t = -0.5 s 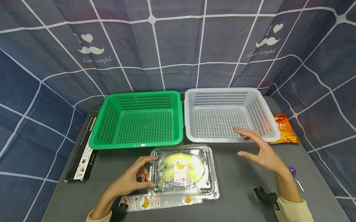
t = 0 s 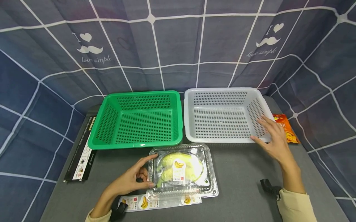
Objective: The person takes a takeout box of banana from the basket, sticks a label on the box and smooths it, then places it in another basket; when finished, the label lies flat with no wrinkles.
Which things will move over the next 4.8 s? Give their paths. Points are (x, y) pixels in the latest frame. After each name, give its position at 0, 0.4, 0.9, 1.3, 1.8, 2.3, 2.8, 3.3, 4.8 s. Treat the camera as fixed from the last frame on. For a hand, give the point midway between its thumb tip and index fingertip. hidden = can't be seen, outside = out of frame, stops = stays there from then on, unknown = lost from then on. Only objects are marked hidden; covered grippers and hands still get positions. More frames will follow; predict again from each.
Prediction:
clear plastic box of bananas: (182, 171) (181, 170) (179, 172) (170, 178) (165, 173) (170, 150) (189, 122) (211, 106) (224, 113)
left hand: (153, 171) (152, 170) (150, 169) (139, 173) (131, 169) (133, 146) (158, 115) (184, 97) (207, 109)

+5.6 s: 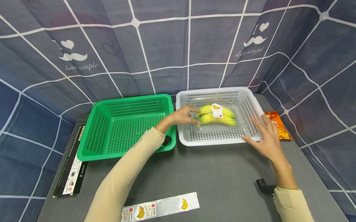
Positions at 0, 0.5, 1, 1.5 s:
left hand: (199, 118) (200, 118) (195, 118) (178, 133)

